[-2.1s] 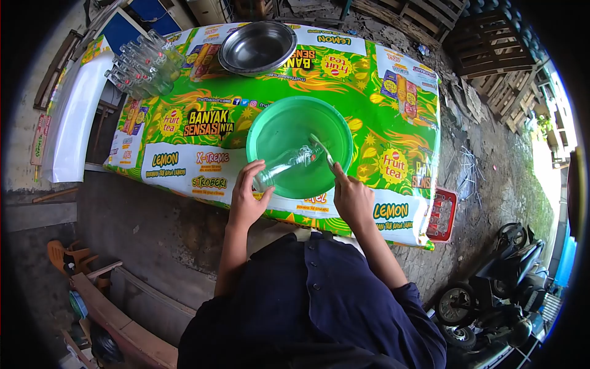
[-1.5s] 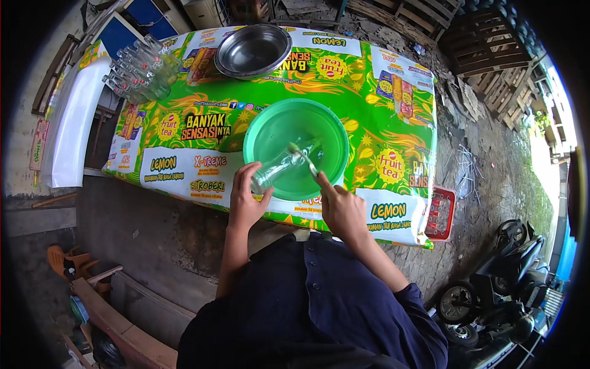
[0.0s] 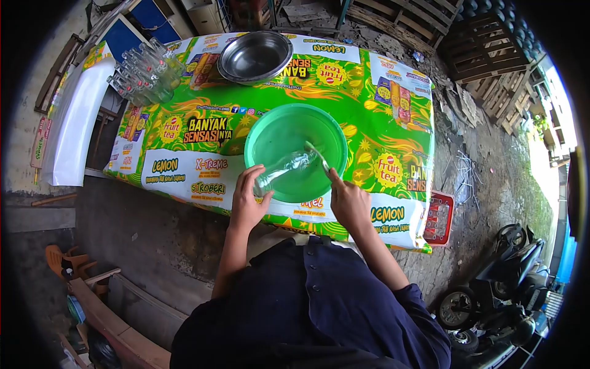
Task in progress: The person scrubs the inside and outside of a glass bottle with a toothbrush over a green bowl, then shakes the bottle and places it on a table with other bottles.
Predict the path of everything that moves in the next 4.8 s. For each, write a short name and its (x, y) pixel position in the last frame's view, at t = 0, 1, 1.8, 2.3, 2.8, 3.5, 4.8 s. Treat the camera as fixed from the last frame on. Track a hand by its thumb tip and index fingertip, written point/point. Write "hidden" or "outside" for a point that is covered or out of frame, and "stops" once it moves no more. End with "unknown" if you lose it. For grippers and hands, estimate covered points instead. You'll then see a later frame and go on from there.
clear glass bottle: (284, 170) (286, 168) (299, 125) (259, 136) (274, 139) (278, 142) (278, 145)
white and green toothbrush: (324, 161) (334, 160) (350, 160) (329, 167) (328, 149) (263, 125) (267, 122)
left hand: (271, 192)/(262, 168) (300, 176)/(289, 151) (304, 138)/(296, 113) (273, 145)/(258, 127) (287, 148)/(273, 125) (288, 150)/(276, 127) (287, 151)/(282, 124)
right hand: (335, 186)/(331, 171) (342, 179)/(339, 164) (361, 187)/(361, 171) (339, 178)/(342, 176) (363, 153)/(360, 160) (278, 118)/(285, 106) (259, 118)/(265, 109)

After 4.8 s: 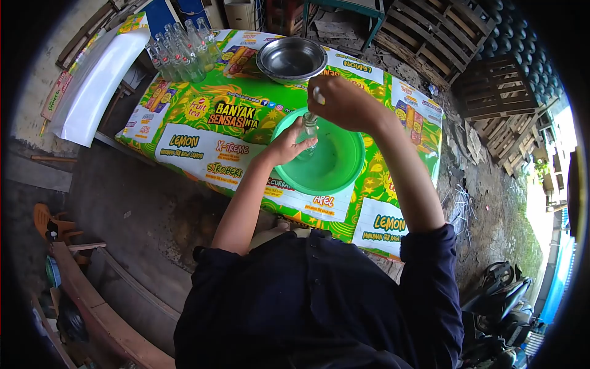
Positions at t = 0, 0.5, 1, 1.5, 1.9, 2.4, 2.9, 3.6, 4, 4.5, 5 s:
clear glass bottle: (308, 137) (308, 136) (312, 135) (314, 134) (309, 131) (310, 132) (310, 130) (333, 120) (308, 124) (309, 126) (317, 131)
white and green toothbrush: (314, 107) (316, 111) (325, 105) (324, 103) (314, 99) (314, 102) (331, 92) (421, 95) (358, 163) (366, 148) (354, 89)
left hand: (316, 143)/(315, 119) (316, 143)/(317, 122) (318, 145)/(320, 131) (320, 146)/(320, 128) (316, 142)/(316, 125) (318, 142)/(317, 126) (316, 140)/(314, 123) (343, 128)/(334, 111) (317, 129)/(308, 111) (320, 132)/(312, 111) (324, 137)/(317, 111)
right hand: (310, 102)/(315, 96) (314, 104)/(314, 98) (330, 95)/(327, 90) (319, 88)/(326, 73) (314, 101)/(309, 80) (306, 95)/(309, 87) (335, 72)/(339, 70) (452, 89)/(449, 85) (379, 163)/(383, 161) (400, 144)/(398, 143) (374, 70)/(375, 66)

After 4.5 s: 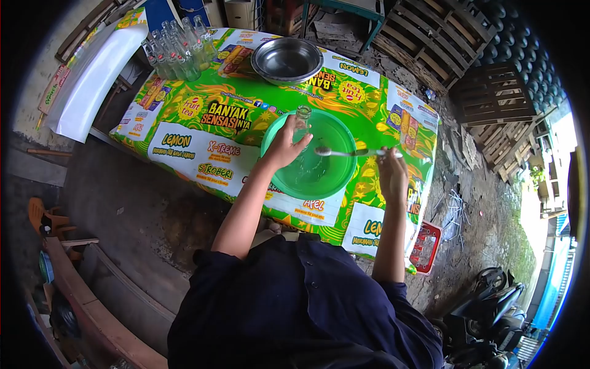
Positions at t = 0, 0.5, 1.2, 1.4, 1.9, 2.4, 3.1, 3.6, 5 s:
clear glass bottle: (301, 129) (308, 134) (307, 139) (311, 139) (311, 135) (315, 132) (314, 131) (314, 130) (310, 111)
white and green toothbrush: (358, 153) (345, 94) (326, 109) (329, 111) (330, 107) (337, 106) (326, 101) (326, 98) (336, 35)
left hand: (311, 136)/(303, 114) (315, 142)/(309, 115) (317, 148)/(314, 124) (317, 148)/(313, 123) (319, 144)/(319, 123) (323, 142)/(320, 124) (321, 143)/(319, 122) (317, 143)/(315, 123) (326, 105)/(322, 88)
right hand: (392, 151)/(390, 149) (368, 75)/(368, 71) (325, 87)/(336, 84) (333, 84)/(343, 82) (335, 81)/(342, 77) (340, 80)/(348, 80) (329, 94)/(331, 74) (329, 96)/(330, 71) (342, 2)/outside

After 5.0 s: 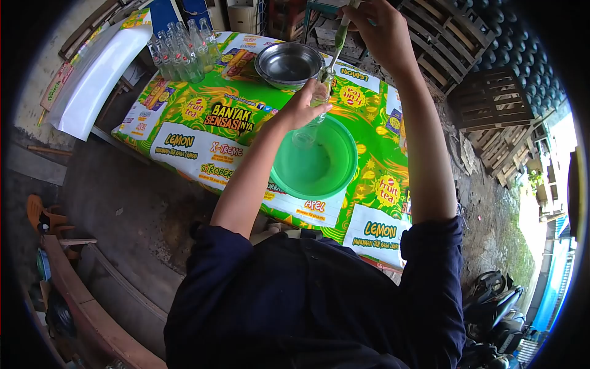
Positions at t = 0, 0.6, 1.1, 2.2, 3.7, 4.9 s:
clear glass bottle: (313, 113) (312, 111) (303, 124) (305, 134) stops
white and green toothbrush: (340, 39) (387, 54) (343, 164) (325, 89) (313, 99) (314, 110)
left hand: (329, 107)/(325, 90) (325, 110)/(318, 84) (313, 131)/(307, 112) (314, 142)/(312, 127) (315, 146)/(313, 124) (315, 147)/(312, 133)
right hand: (347, 8)/outside (412, 39)/(416, 36) (363, 155)/(372, 144) (334, 79)/(330, 36) (311, 89)/(316, 88) (316, 108)/(310, 104)

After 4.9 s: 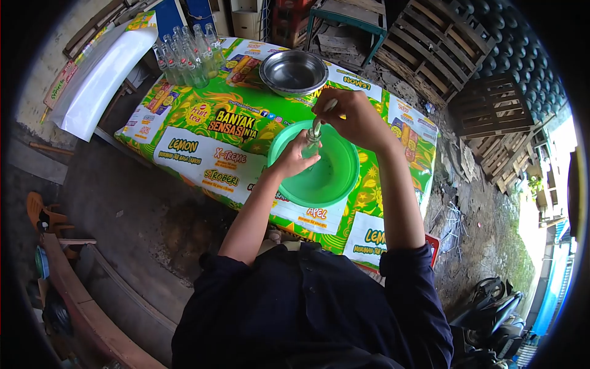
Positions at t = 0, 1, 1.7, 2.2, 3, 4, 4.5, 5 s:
clear glass bottle: (312, 146) (321, 133) (287, 120) (289, 142) (280, 147) (295, 135) (288, 119) (290, 117)
white and green toothbrush: (319, 120) (344, 79) (392, 99) (341, 168) (350, 171) (371, 174) (382, 170) (384, 166)
left hand: (318, 156)/(316, 142) (331, 138)/(326, 122) (283, 96)/(277, 96) (280, 126)/(270, 124) (277, 133)/(265, 130) (293, 112)/(286, 110) (288, 102)/(282, 100) (300, 105)/(295, 105)
right hand: (322, 118)/(316, 114) (345, 59)/(344, 52) (414, 85)/(415, 85) (351, 169)/(353, 169) (364, 191)/(367, 191) (363, 209)/(367, 181) (373, 202)/(379, 178) (376, 194)/(380, 175)

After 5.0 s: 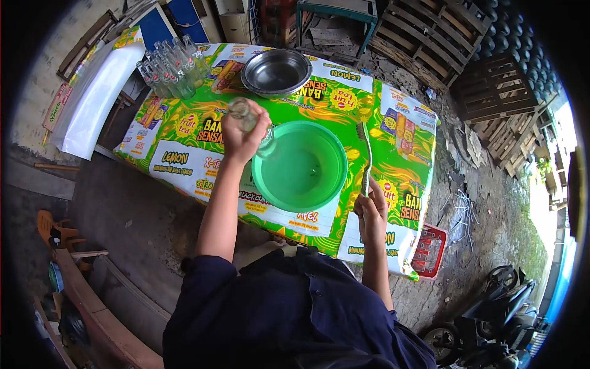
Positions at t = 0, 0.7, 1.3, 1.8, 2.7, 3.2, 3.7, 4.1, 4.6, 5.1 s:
clear glass bottle: (254, 127) (247, 134) (243, 130) (220, 125) (264, 123) (284, 128) (269, 128) (264, 128) (261, 133) (245, 129)
white and green toothbrush: (368, 165) (321, 176) (310, 180) (324, 176) (334, 170) (359, 172) (364, 171) (363, 170) (360, 171) (344, 177)
left hand: (265, 113)/(258, 114) (237, 117)/(228, 115) (226, 112)/(219, 115) (171, 113)/(176, 117) (281, 116)/(275, 110) (293, 107)/(288, 106) (266, 103)/(263, 100) (255, 99)/(249, 99) (264, 110)/(258, 109) (207, 99)/(206, 101)
right hand: (360, 197)/(365, 175) (319, 202)/(323, 183) (315, 204)/(311, 186) (320, 211)/(328, 184) (328, 196)/(331, 175) (350, 196)/(355, 178) (355, 198)/(360, 179) (355, 196)/(359, 178) (354, 197)/(356, 179) (340, 203)/(340, 188)

